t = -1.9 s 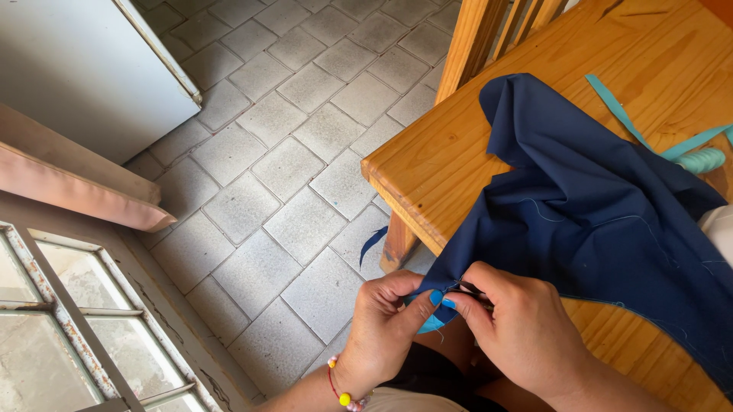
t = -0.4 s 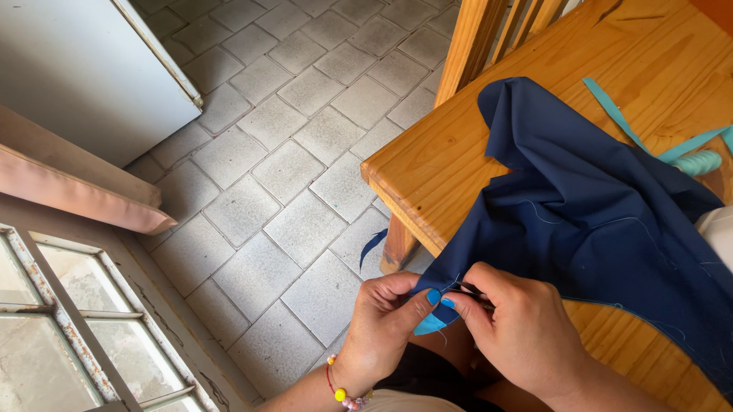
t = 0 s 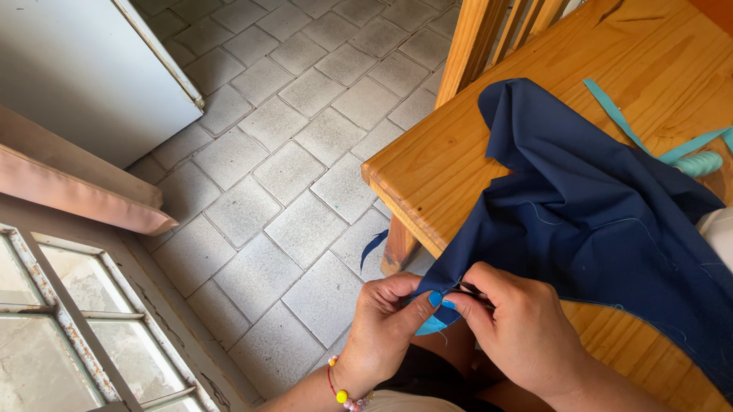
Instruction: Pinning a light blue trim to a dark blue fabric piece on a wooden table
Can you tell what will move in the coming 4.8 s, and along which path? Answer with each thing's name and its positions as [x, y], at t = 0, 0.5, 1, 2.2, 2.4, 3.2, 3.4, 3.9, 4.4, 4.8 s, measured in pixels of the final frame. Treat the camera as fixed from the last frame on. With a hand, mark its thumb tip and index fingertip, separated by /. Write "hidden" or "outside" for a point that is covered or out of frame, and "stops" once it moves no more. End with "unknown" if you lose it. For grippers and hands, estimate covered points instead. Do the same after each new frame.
left hand: [442, 294]/[450, 295] [441, 293]/[451, 295] [439, 295]/[447, 298] [442, 297]/[450, 300] [441, 295]/[450, 300] [440, 294]/[448, 297] [442, 293]/[449, 299] [441, 281]/[440, 294] [430, 269]/[428, 295] [422, 300]/[427, 302]
right hand: [451, 297]/[464, 298] [453, 298]/[468, 298] [451, 297]/[467, 299] [451, 299]/[468, 301] [452, 299]/[472, 302] [450, 296]/[466, 297] [450, 297]/[465, 297] [446, 302]/[476, 316] [449, 305]/[473, 304] [461, 302]/[466, 307]

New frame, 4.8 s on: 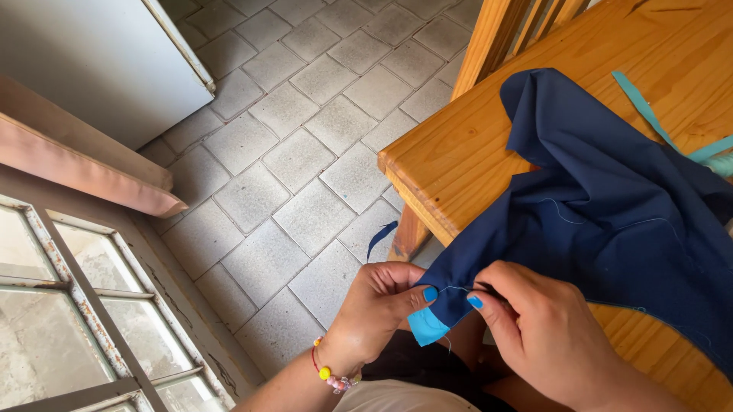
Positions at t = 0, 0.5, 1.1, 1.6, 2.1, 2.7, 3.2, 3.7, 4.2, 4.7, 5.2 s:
small black thread snips: [490, 293] [478, 305] [480, 304] [479, 302] [490, 306] [488, 309] [493, 294] [494, 285] [490, 315] [474, 318] [476, 316]
left hand: [437, 291]/[442, 294] [443, 292]/[447, 304] [445, 294]/[449, 305] [448, 292]/[451, 306] [453, 295]/[451, 303] [441, 276]/[436, 287] [439, 291]/[437, 287] [441, 291]/[439, 299] [449, 301]/[455, 308] [443, 303]/[446, 317] [444, 302]/[446, 320]
right hand: [478, 294]/[482, 300] [460, 307]/[471, 311] [462, 306]/[475, 310] [460, 304]/[470, 308] [459, 302]/[471, 313] [454, 329]/[473, 302] [489, 278]/[469, 274] [503, 269]/[479, 267] [475, 324]/[478, 319] [456, 325]/[473, 330] [456, 322]/[473, 327]

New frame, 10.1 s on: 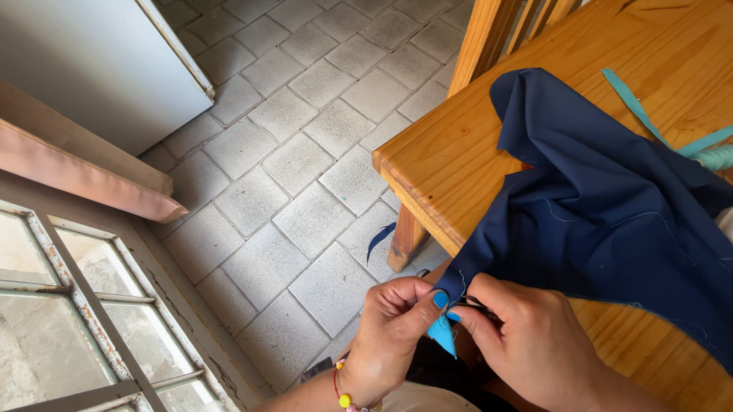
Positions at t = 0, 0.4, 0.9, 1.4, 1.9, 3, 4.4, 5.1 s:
small black thread snips: [476, 306] [476, 306] [477, 306] [458, 306] [473, 305] [459, 306] [471, 302] [467, 303]

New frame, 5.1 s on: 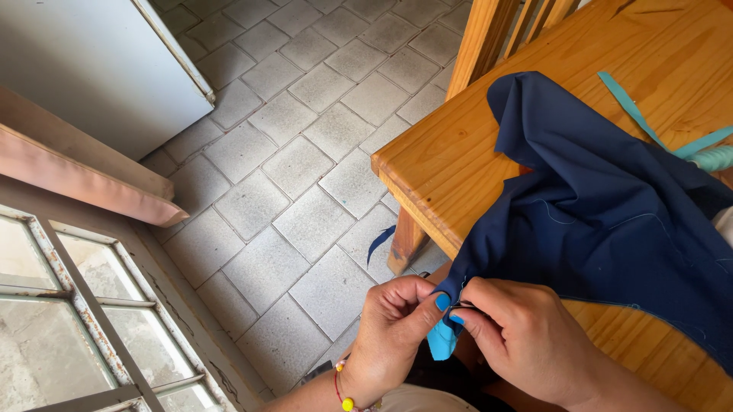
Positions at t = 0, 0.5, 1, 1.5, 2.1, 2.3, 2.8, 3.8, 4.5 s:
small black thread snips: [466, 306] [487, 285] [508, 264] [532, 242] [539, 257] [505, 320] [485, 350] [520, 326] [513, 335]
left hand: [448, 296]/[448, 315] [454, 298]/[452, 313] [437, 285]/[440, 297] [428, 292]/[426, 303] [429, 301]/[428, 286] [433, 298]/[433, 289] [449, 292]/[453, 308] [455, 287]/[458, 306] [458, 288]/[459, 309]
right hand: [458, 310]/[471, 321] [453, 315]/[479, 329] [490, 270]/[485, 222] [511, 241]/[502, 208] [516, 240]/[511, 204] [474, 286]/[469, 280] [471, 306]/[458, 297] [499, 279]/[494, 281] [489, 286]/[483, 295]

